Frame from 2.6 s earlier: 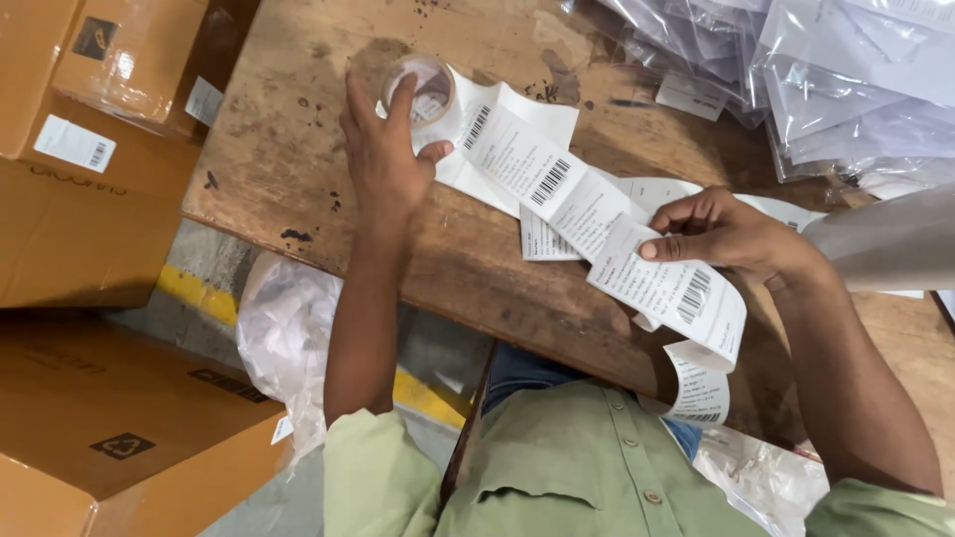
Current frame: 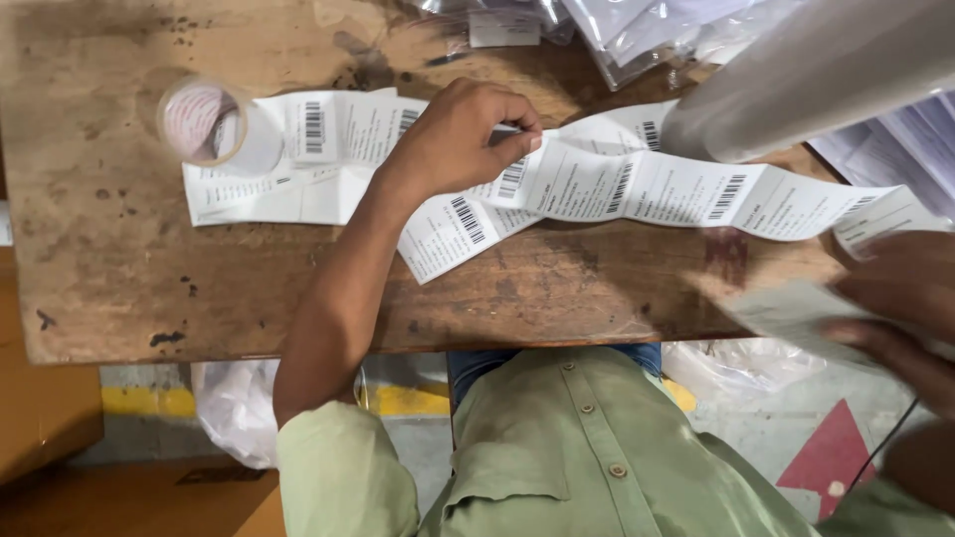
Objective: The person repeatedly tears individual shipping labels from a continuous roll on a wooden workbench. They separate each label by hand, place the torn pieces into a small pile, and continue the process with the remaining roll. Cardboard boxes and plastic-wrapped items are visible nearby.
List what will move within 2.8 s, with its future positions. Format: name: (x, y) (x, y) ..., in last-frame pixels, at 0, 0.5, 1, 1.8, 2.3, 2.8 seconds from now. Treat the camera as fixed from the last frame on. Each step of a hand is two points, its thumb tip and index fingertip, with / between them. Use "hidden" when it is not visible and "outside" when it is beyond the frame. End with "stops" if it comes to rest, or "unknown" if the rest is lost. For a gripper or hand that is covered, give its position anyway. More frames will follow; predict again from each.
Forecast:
strip of white barcode labels: (671, 191) (626, 221) (634, 236) (630, 231) (629, 234) (645, 237)
left hand: (536, 146)/(533, 140) (535, 152)/(532, 149) (546, 172)/(541, 161) (541, 181)/(535, 175) (534, 173)/(536, 178) (492, 156)/(490, 154)
right hand: (803, 330)/(802, 290) (573, 186)/(564, 148) (561, 181)/(563, 152) (542, 185)/(559, 181) (544, 183)/(566, 180) (612, 187)/(607, 183)

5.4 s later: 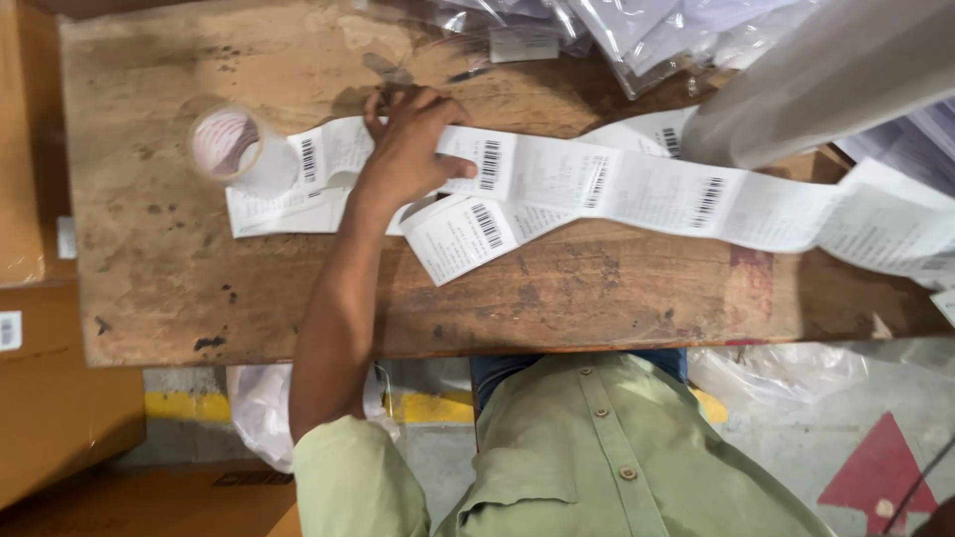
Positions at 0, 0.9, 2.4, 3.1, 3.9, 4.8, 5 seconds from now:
strip of white barcode labels: (671, 194) (647, 226) (620, 276) (605, 274) (595, 290) (615, 293) (642, 289)
left hand: (476, 185)/(472, 132) (481, 176)/(472, 156) (438, 155)/(436, 145) (523, 221)/(532, 202) (534, 227)/(526, 224) (493, 199)/(493, 199) (469, 194)/(469, 191)

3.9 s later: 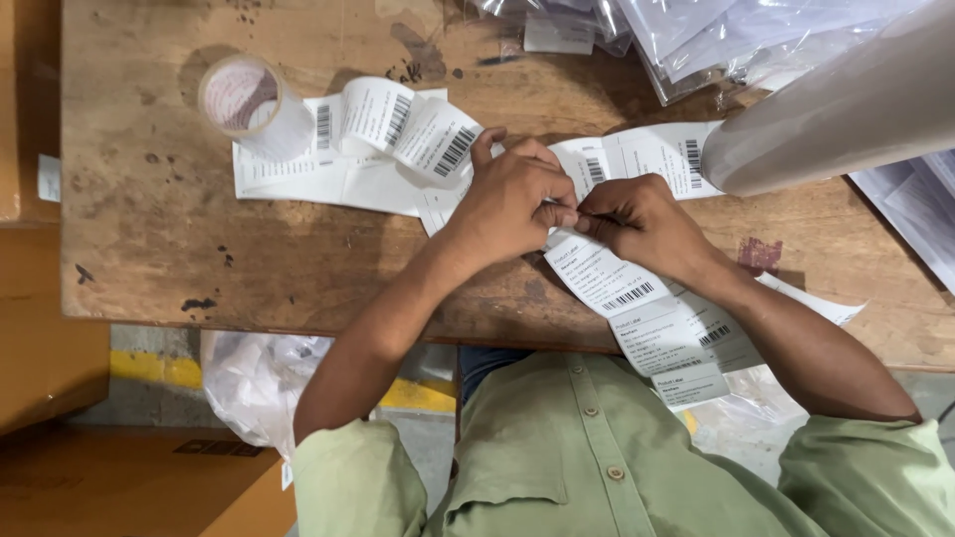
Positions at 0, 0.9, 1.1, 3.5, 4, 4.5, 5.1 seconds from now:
strip of white barcode labels: (630, 295) (648, 301) (678, 299) (738, 210) (716, 219) (760, 224) (691, 266)
left hand: (574, 224)/(566, 221) (534, 192)/(535, 191) (511, 184)/(512, 180) (542, 150)/(545, 137) (530, 149)/(530, 139) (528, 140)/(526, 132) (525, 145)/(529, 106)
right hand: (572, 225)/(588, 231) (628, 215)/(611, 214) (637, 225)/(632, 223) unknown

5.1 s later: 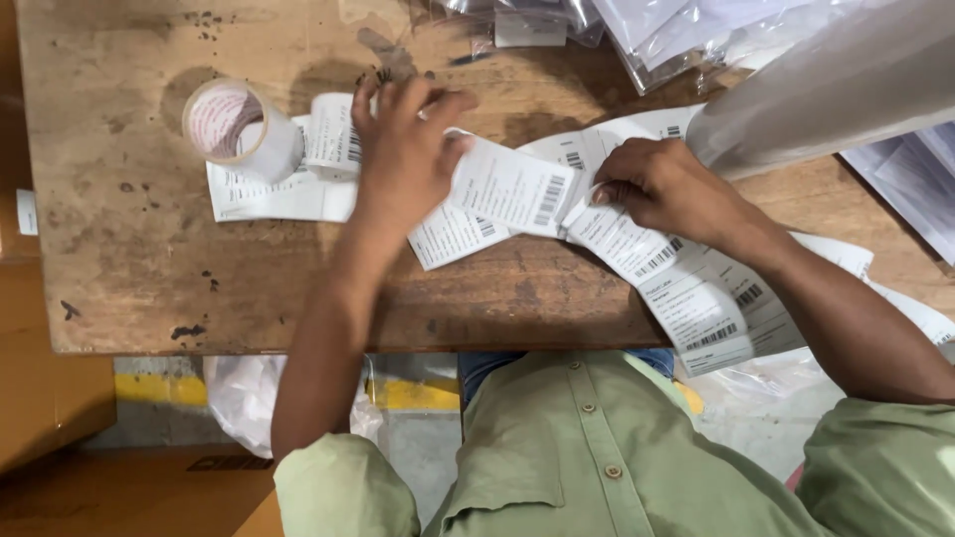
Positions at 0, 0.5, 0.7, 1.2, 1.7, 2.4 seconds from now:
strip of white barcode labels: (657, 265) (650, 277) (638, 284) (625, 294) (627, 294) (629, 301)
left hand: (482, 153)/(482, 114) (573, 215)/(577, 208) (572, 215)/(573, 206) (561, 207)/(566, 216) (565, 207)/(564, 214) (564, 184)/(573, 171)
right hand: (604, 200)/(598, 190) (596, 213)/(586, 176) (591, 216)/(585, 197) (579, 213)/(597, 214) (584, 212)/(595, 211) (585, 240)/(575, 225)

